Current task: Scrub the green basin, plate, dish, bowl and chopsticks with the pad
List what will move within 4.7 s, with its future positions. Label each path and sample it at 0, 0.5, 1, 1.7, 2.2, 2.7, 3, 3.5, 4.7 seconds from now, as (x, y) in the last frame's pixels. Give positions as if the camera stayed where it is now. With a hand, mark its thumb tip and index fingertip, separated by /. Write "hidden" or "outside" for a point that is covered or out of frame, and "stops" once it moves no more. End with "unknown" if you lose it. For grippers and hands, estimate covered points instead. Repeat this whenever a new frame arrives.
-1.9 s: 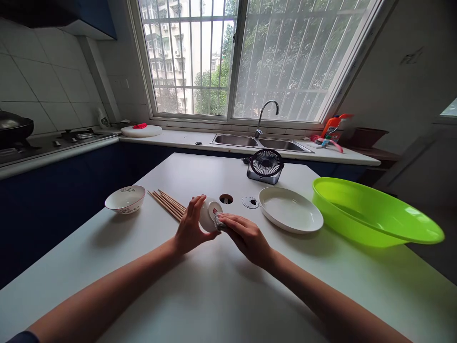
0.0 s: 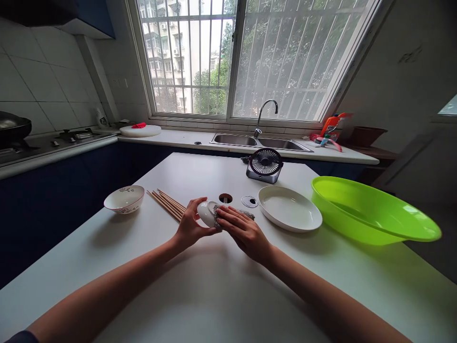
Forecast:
small white dish: (208, 213) (206, 209) (211, 214) (212, 220) (197, 198) (193, 196) (194, 198) (210, 210) (226, 208)
grey scouring pad: (223, 216) (225, 214) (231, 215) (223, 216) (227, 219) (229, 225) (229, 226) (234, 229) (234, 229)
left hand: (220, 229)/(207, 200) (213, 217)/(203, 197) (214, 226)/(206, 197) (221, 237)/(211, 202) (204, 203)/(191, 187) (199, 200)/(188, 188) (200, 202)/(189, 188) (215, 214)/(205, 197) (218, 203)/(222, 209)
right hand: (228, 228)/(215, 220) (232, 225)/(220, 217) (234, 219)/(225, 209) (229, 224)/(219, 213) (229, 226)/(216, 219) (214, 234)/(204, 227) (213, 237)/(202, 230) (226, 226)/(224, 208) (246, 215)/(240, 198)

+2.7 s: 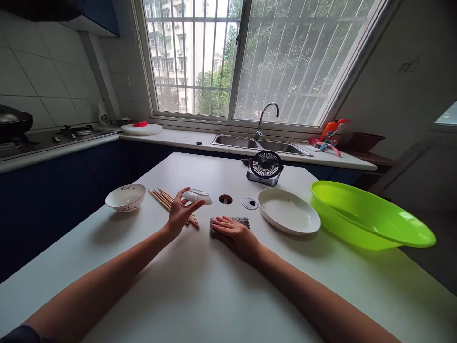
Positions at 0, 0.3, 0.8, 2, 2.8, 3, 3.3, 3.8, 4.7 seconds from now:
small white dish: (197, 196) (198, 198) (212, 210) (223, 208) (277, 204) (289, 201) (300, 203) (300, 208) (302, 211)
left hand: (203, 200)/(192, 188) (204, 202)/(193, 188) (219, 214)/(208, 198) (223, 204)/(225, 210) (287, 201)/(288, 208) (304, 201)/(301, 206) (307, 205)/(309, 200) (308, 219)/(311, 210) (314, 227)/(309, 218)
right hand: (217, 235)/(207, 228) (216, 238)/(205, 230) (229, 227)/(228, 209) (249, 216)/(243, 199) (319, 225)/(304, 219) (330, 219)/(316, 213) (332, 215)/(319, 210) (328, 217)/(315, 213) (319, 222)/(311, 225)

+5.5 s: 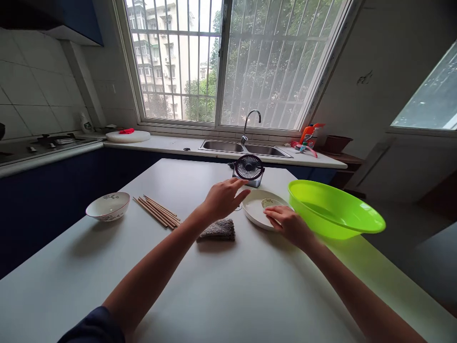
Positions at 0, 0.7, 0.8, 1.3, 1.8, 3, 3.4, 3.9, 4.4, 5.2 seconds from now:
white floral bowl: (109, 207) (109, 207) (109, 207) (111, 205) (117, 204) (182, 200) (190, 209) (197, 224) (200, 221) (209, 213)
left hand: (249, 191)/(248, 184) (128, 201)/(126, 203) (124, 205)/(121, 205) (109, 209)/(105, 209) (102, 209)/(108, 207) (167, 214)/(175, 211) (167, 203)/(168, 199) (170, 206)/(179, 215) (171, 208)/(177, 214) (176, 226)/(183, 203)
right hand: (268, 215)/(261, 214) (205, 228)/(194, 227) (195, 227)/(184, 226) (151, 224)/(143, 224) (153, 224)/(145, 224) (178, 195)/(181, 192) (184, 193)/(181, 197) (182, 201)/(186, 206) (183, 198)/(187, 203) (200, 198)/(203, 209)

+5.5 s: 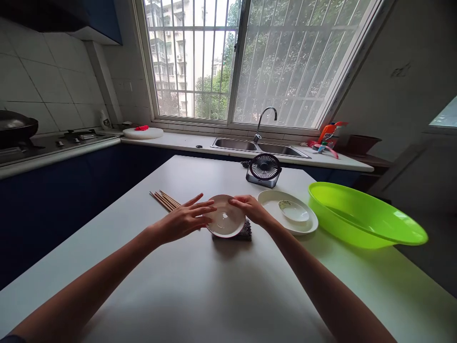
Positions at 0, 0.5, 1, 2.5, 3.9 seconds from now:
grey scouring pad: (237, 234) (237, 234) (228, 228) (232, 235) (234, 234)
white floral bowl: (226, 216) (215, 205) (206, 199) (220, 208) (227, 211)
left hand: (205, 225)/(216, 224) (200, 216)/(205, 221) (194, 208)/(200, 213) (208, 220)/(213, 223) (215, 223)/(218, 220)
right hand: (228, 199)/(234, 211) (233, 189)/(225, 200) (231, 237)/(221, 228) (222, 219)/(219, 223) (229, 229)/(226, 231)

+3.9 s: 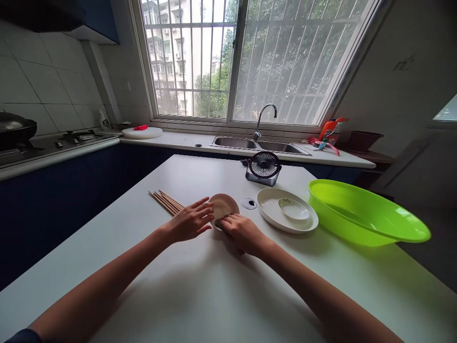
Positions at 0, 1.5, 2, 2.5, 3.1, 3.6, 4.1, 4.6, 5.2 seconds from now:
grey scouring pad: (228, 233) (232, 237) (234, 237) (234, 238) (237, 239) stops
left hand: (211, 223)/(214, 220) (214, 224)/(217, 226) (215, 227)/(219, 223) (216, 226)/(220, 230) (217, 229)/(223, 227) (218, 227)/(221, 230) (216, 227)/(221, 222) (218, 227)/(221, 231) (220, 228)/(224, 227)

